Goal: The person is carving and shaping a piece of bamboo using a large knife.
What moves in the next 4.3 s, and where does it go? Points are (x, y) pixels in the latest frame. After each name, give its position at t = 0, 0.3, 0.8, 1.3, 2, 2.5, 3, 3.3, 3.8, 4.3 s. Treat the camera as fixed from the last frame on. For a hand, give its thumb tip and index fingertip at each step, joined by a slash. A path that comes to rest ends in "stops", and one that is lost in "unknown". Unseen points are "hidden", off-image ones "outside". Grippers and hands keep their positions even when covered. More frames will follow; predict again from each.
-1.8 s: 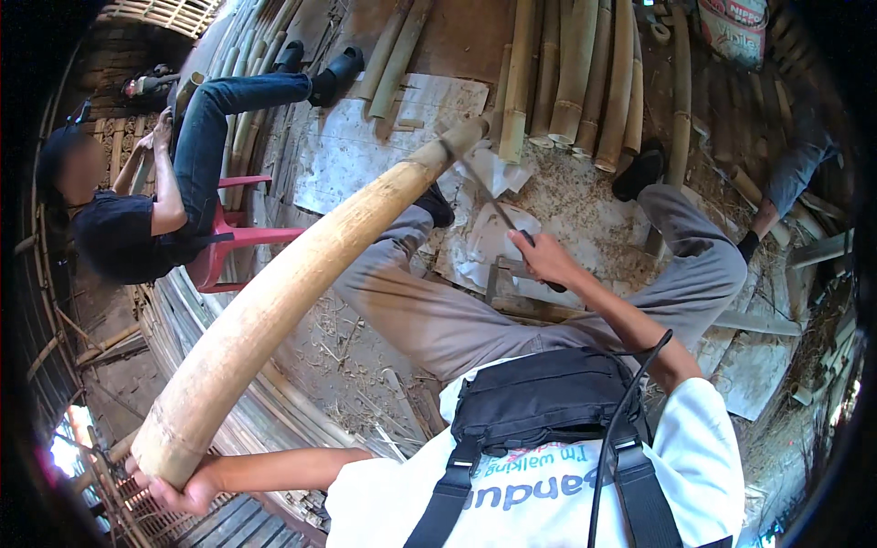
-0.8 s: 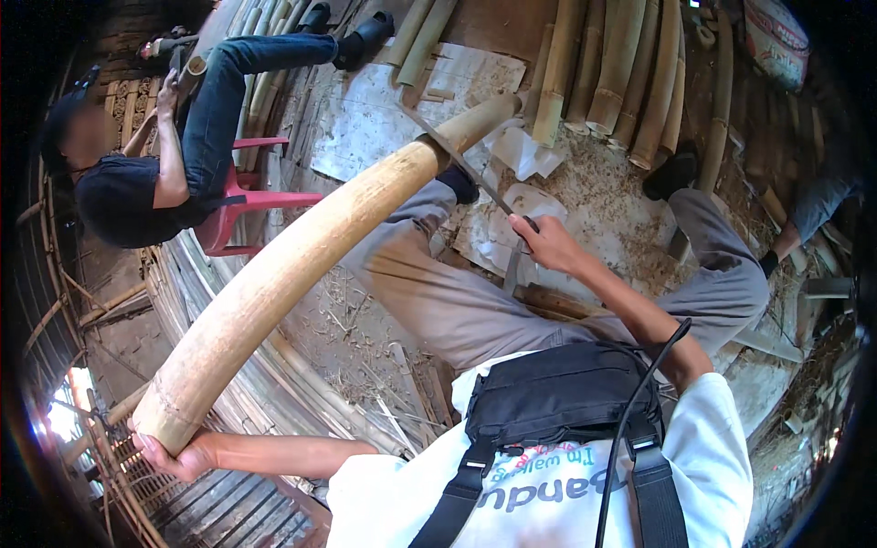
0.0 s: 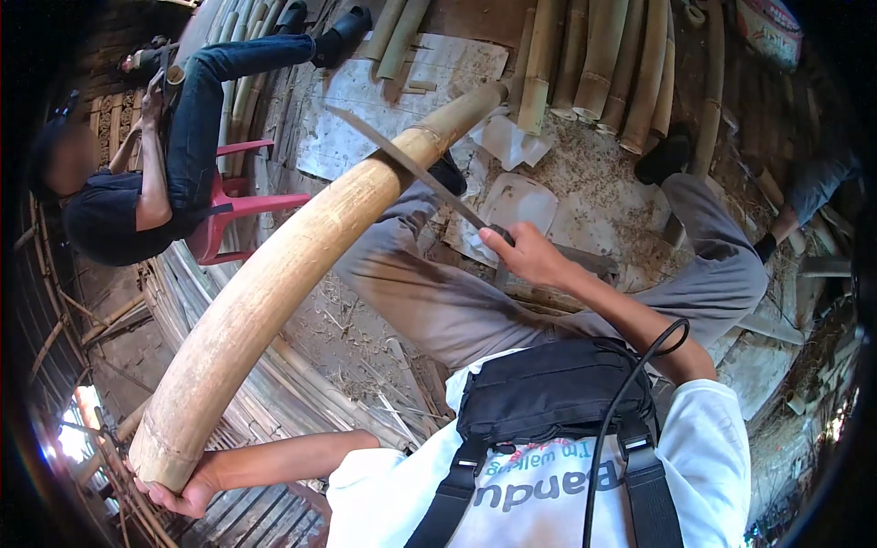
thick bamboo pole: (290, 263) (293, 257) (299, 278) (316, 312) (260, 249) (260, 230) (270, 256) (281, 249) (285, 282) (283, 263)
large knife with black handle: (422, 175) (449, 167) (480, 187) (504, 189) (387, 203) (469, 176) (499, 177) (504, 179) (479, 206) (463, 179)
left hand: (154, 490)/(133, 477) (148, 482)/(128, 465) (180, 510)/(148, 486) (160, 488)/(171, 501) (100, 435)/(88, 421) (98, 426)/(97, 418) (114, 474)/(98, 451) (117, 458)/(105, 449) (120, 498)/(112, 479) (103, 436)/(104, 434)
right hand: (489, 226)/(514, 253) (492, 215)/(514, 248) (522, 222)/(541, 256) (534, 215)/(562, 249) (476, 265)/(505, 273) (523, 222)/(548, 252) (528, 211)/(549, 243) (521, 207)/(538, 248) (504, 240)/(527, 273) (494, 232)/(516, 269)

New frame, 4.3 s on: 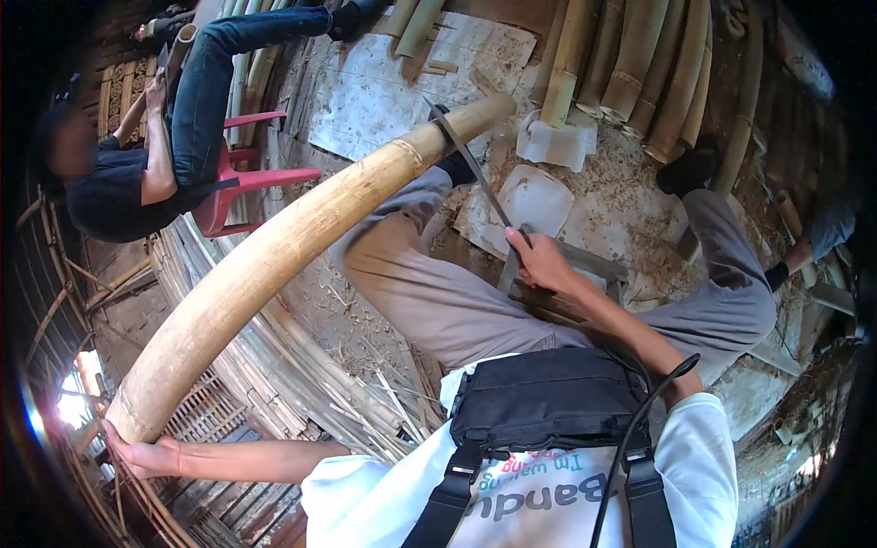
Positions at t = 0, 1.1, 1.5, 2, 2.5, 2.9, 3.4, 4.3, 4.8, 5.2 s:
thick bamboo pole: (285, 247) (281, 274) (274, 270) (275, 266) (286, 264) (298, 262) (300, 245) (296, 262) (301, 277) (301, 288)
large knife with black handle: (477, 174) (447, 202) (418, 215) (492, 206) (420, 231) (443, 221) (482, 186) (489, 211) (516, 193) (483, 201)
left hand: (103, 421)/(104, 418) (134, 485)/(117, 470) (126, 445)/(116, 433) (117, 444)/(111, 429) (124, 462)/(111, 438) (118, 413)/(132, 409) (120, 390)/(126, 389) (117, 424)/(114, 421) (136, 436)/(134, 432) (146, 475)/(137, 465)
right hand: (505, 232)/(524, 272) (518, 274)/(545, 304) (494, 280)/(530, 299) (530, 248)/(554, 283) (506, 301)/(533, 298) (505, 285)/(536, 295) (504, 228)/(527, 261) (509, 246)/(533, 281) (523, 222)/(542, 261) (521, 253)/(550, 286)

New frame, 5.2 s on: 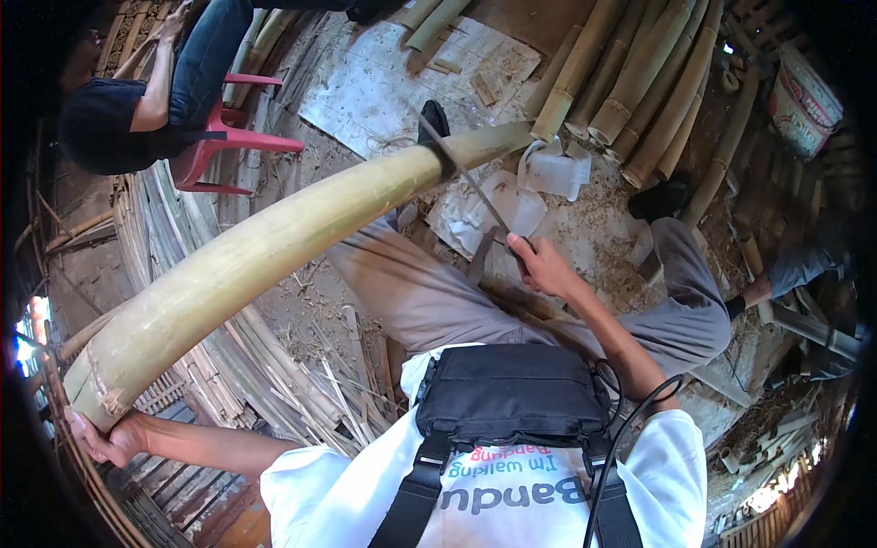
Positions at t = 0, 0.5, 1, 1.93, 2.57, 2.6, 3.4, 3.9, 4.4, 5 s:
thick bamboo pole: (274, 244) (272, 248) (275, 249) (265, 257) (271, 204) (272, 204) (292, 237) (291, 258) (300, 266) (289, 239)
large knife with black handle: (473, 185) (515, 188) (480, 186) (473, 213) (389, 219) (395, 217) (448, 203) (458, 212) (458, 211) (465, 184)
left hand: (80, 423)/(72, 409) (89, 431)/(79, 417) (96, 444)/(82, 432) (92, 461)/(83, 438) (56, 343)/(57, 336) (55, 342)/(56, 336) (77, 401)/(68, 382) (83, 434)/(64, 401) (97, 462)/(71, 423) (71, 388)/(68, 393)
right hand: (502, 239)/(523, 277) (524, 215)/(535, 257) (513, 229)/(531, 272) (517, 254)/(536, 289) (475, 285)/(500, 297) (475, 284)/(500, 295) (492, 267)/(513, 299) (513, 269)/(532, 305) (523, 280)/(540, 315) (505, 238)/(527, 280)

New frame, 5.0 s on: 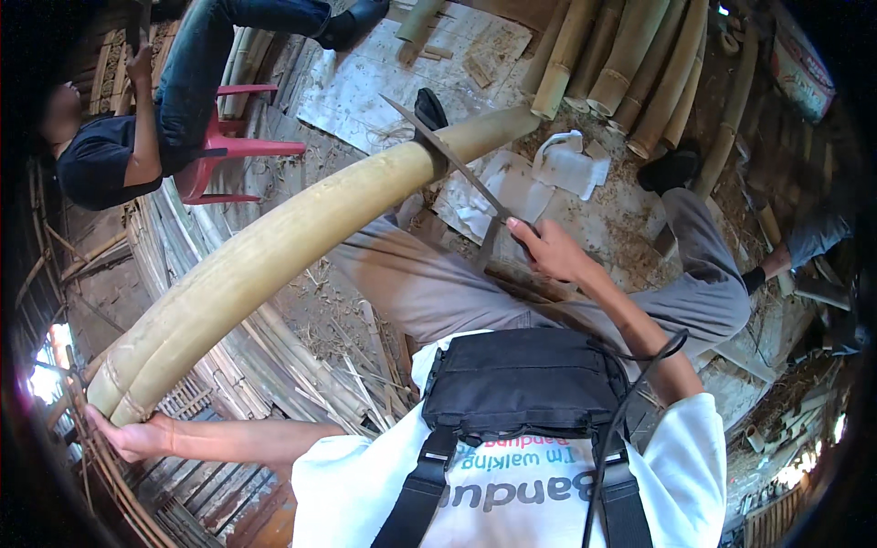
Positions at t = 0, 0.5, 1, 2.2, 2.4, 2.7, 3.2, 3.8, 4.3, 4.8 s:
thick bamboo pole: (290, 240) (293, 249) (298, 262) (307, 229) (302, 222) (294, 201) (276, 178) (136, 268) (83, 399) (92, 353)
large knife with black handle: (459, 167) (520, 184) (498, 202) (492, 177) (483, 189) (518, 173) (520, 164) (579, 188) (583, 201) (516, 172)
left hand: (89, 401)/(87, 406) (95, 436)/(83, 412) (117, 463)/(97, 435) (93, 410)/(81, 401) (80, 405)/(73, 385) (65, 372)/(59, 354) (51, 332)/(45, 311) (49, 382)/(49, 346) unknown
right hand: (505, 219)/(532, 261) (532, 210)/(546, 252) (529, 237)/(549, 282) (516, 220)/(545, 261) (522, 240)/(545, 280) (525, 205)/(543, 250) (524, 187)/(540, 232) (593, 201)/(602, 232) (601, 225)/(607, 252) (581, 255)/(590, 291)

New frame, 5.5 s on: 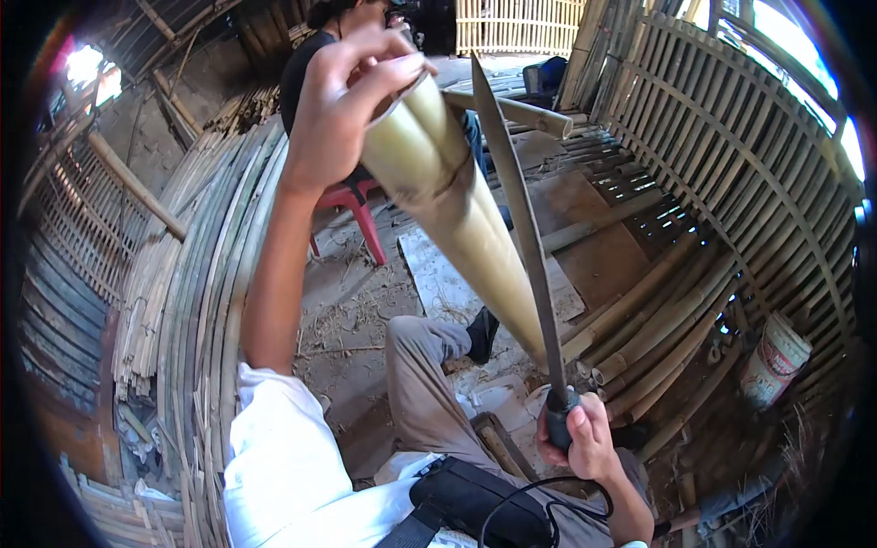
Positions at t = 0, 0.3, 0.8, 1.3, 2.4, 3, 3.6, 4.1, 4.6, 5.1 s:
thick bamboo pole: (469, 230) (467, 232) (470, 261) (458, 278) (466, 277) (520, 216) (623, 249) (507, 303) (483, 319) (490, 314)
large knife with black handle: (528, 240) (513, 241) (450, 275) (364, 280) (358, 276) (552, 334) (586, 338) (402, 338) (427, 331) (397, 335)
left hand: (415, 61)/(425, 75) (402, 81)/(438, 90) (302, 102)/(373, 90) (267, 151)/(329, 92) (296, 161)/(336, 93) (491, 57)/(493, 49) (594, 166)/(612, 136) (426, 340)/(416, 269) (393, 358)/(385, 285) (382, 361)/(388, 286)
right hand: (568, 408)/(548, 439) (559, 438)/(527, 464) (500, 443)/(501, 468) (475, 478)/(477, 474) (482, 478)/(483, 464) (562, 425)/(541, 460) (584, 436)/(562, 469) (502, 498)/(502, 481) (491, 484)/(494, 487) (486, 491)/(485, 483)

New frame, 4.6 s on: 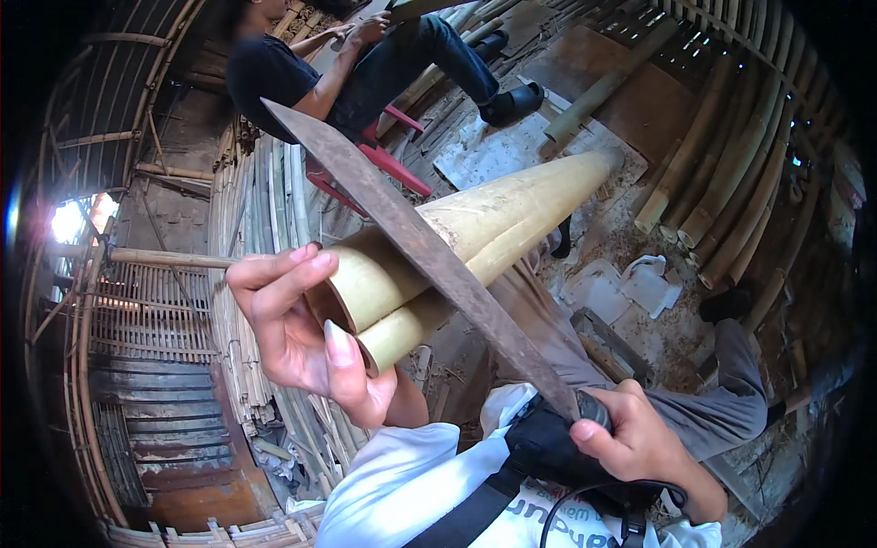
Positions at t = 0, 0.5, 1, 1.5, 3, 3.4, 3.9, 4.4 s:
thick bamboo pole: (466, 240) (474, 228) (474, 222) (487, 207) (581, 172) (587, 176) (611, 208) (622, 185)
large knife with black handle: (438, 267) (395, 290) (427, 236) (425, 235) (477, 202) (431, 234) (582, 180) (588, 182)
left hand: (350, 342)/(315, 256) (337, 352)/(314, 257) (339, 365)/(333, 257) (329, 345)/(328, 224) (363, 427)/(407, 189) (371, 465)/(432, 223) (414, 472)/(474, 262) (435, 471)/(507, 268)
right hand: (559, 444)/(573, 436) (546, 461)/(557, 437) (548, 405)/(562, 403) (548, 405)/(570, 398) (611, 415)/(618, 410) (595, 456)/(604, 424) (633, 347)/(628, 391) (645, 348)/(650, 393)

